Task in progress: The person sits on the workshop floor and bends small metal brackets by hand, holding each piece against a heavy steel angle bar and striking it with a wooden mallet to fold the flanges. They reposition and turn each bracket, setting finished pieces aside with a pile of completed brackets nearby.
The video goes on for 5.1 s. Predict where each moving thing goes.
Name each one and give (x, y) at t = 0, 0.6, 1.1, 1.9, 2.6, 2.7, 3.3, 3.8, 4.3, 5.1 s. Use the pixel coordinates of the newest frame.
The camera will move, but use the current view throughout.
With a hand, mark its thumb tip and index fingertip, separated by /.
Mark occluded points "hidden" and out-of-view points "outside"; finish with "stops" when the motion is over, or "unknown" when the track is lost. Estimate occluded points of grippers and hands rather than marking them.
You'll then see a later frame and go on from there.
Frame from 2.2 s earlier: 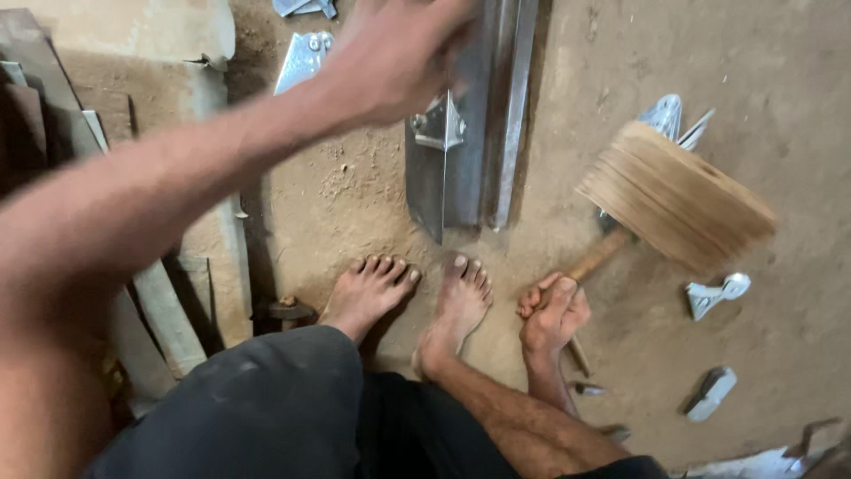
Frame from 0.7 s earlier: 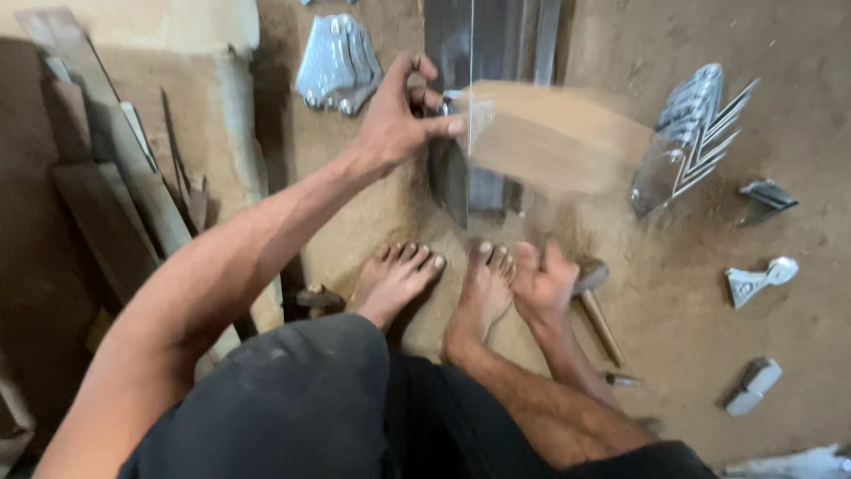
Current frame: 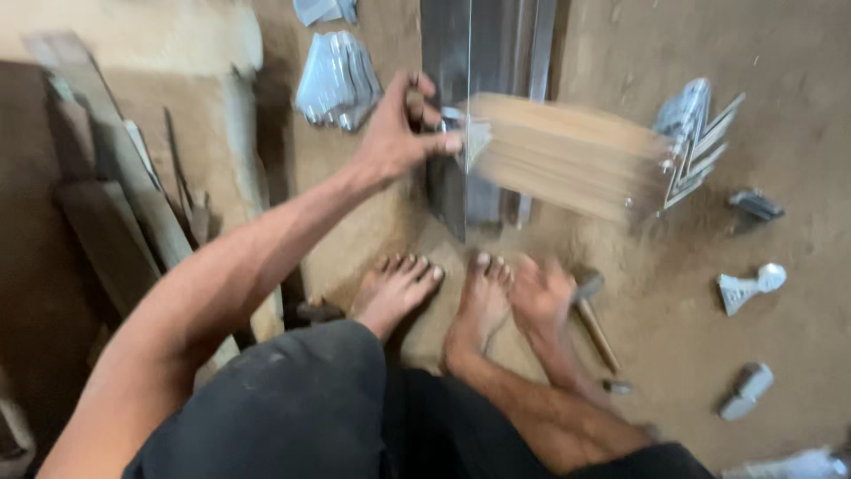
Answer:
wooden mallet: (565, 162) (554, 233) (554, 233) (554, 233) (554, 233) (554, 233) (554, 233) (640, 233) (673, 158) (787, 306)
small metal bracket: (467, 136) (442, 264) (446, 250) (672, 245) hidden hidden hidden hidden hidden hidden
large riveted metal bracket: (330, 80) (330, 80) (330, 80) (330, 80) (330, 80) (330, 80) (405, 79) (433, 97) (449, 107) (453, 106)
left hand: (467, 149)/(437, 92) (434, 249)/(431, 251) (433, 242)/(427, 231) (368, 142)/(382, 124) (334, 87)/(340, 2) (323, 72)/(337, 12) (404, 99)/(382, 68) (432, 115)/(435, 91) (446, 124)/(452, 100) (450, 123)/(454, 104)
right hand: (538, 270)/(544, 282) (450, 278)/(465, 261) (450, 254)/(450, 261) (677, 249)/(691, 249) (608, 262)/(645, 262) (591, 264)/(625, 264) (528, 279)/(554, 268) (570, 293)/(568, 277) (595, 278)/(564, 267) (638, 292)/(630, 284)

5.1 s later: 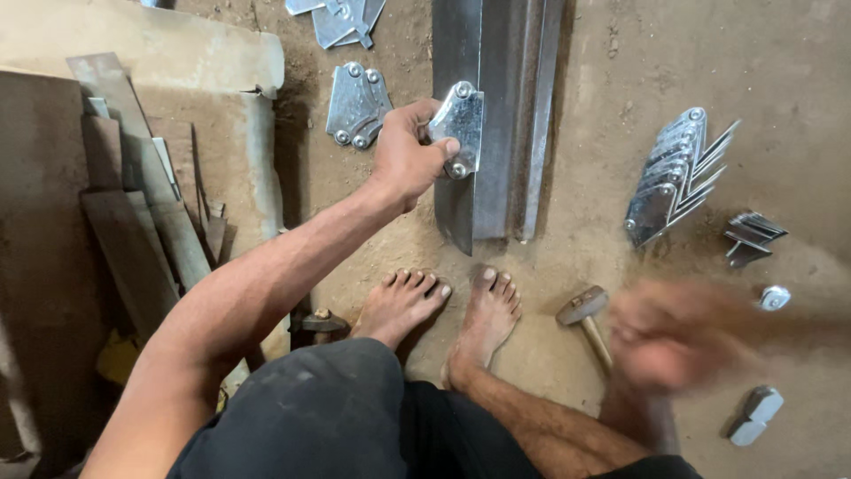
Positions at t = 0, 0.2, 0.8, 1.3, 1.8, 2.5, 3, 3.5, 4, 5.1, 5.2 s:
wooden mallet: (798, 326) (765, 227) (804, 241) (700, 147) (618, 147) (618, 147) (618, 147) (616, 152) (615, 140) (667, 182) (702, 259)
large riveted metal bracket: (460, 128) (461, 130) (459, 129) (458, 128) (510, 256) (421, 142) (446, 145) (473, 139) (486, 139) stops
heavy steel bar: (497, 117) (497, 117) (497, 117) (497, 117) (497, 117) (488, 134) (511, 127) (514, 134) stops
left hand: (457, 145)/(460, 126) (458, 145)/(462, 124) (458, 143)/(461, 123) (459, 142)/(464, 118) (501, 256)/(516, 246) (414, 142)/(421, 131) (434, 150)/(441, 133) (458, 148)/(468, 122) (476, 143)/(488, 118) stops
right hand: (645, 311)/(637, 304) (584, 274)/(592, 261) (627, 283)/(612, 269) (577, 243)/(566, 247) (526, 265)/(515, 251) (489, 240)/(477, 233) (524, 244)/(520, 252) (575, 244)/(595, 232) (576, 284)/(572, 277) (581, 296)/(585, 287) (572, 302)/(577, 299)

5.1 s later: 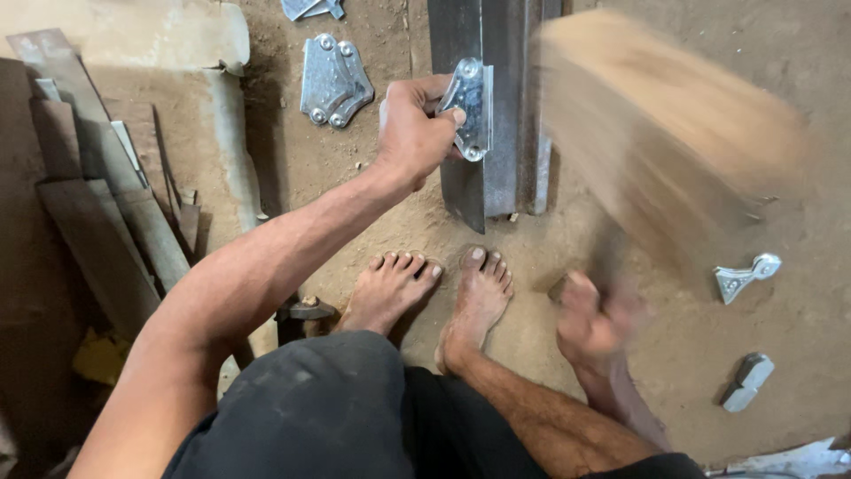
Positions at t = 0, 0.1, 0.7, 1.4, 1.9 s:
wooden mallet: (658, 146) (695, 224) (608, 187) (656, 155) (665, 156)
large riveted metal bracket: (469, 109) (469, 110) (474, 115) (448, 133) (458, 104)
left hand: (462, 113)/(473, 85) (463, 111)/(473, 83) (458, 123)/(470, 92) (443, 147)/(451, 131) (452, 109)/(457, 89)
right hand: (572, 270)/(577, 260) (564, 276)/(569, 274) (575, 268)/(590, 266) (563, 214)/(581, 199) (599, 266)/(619, 254)

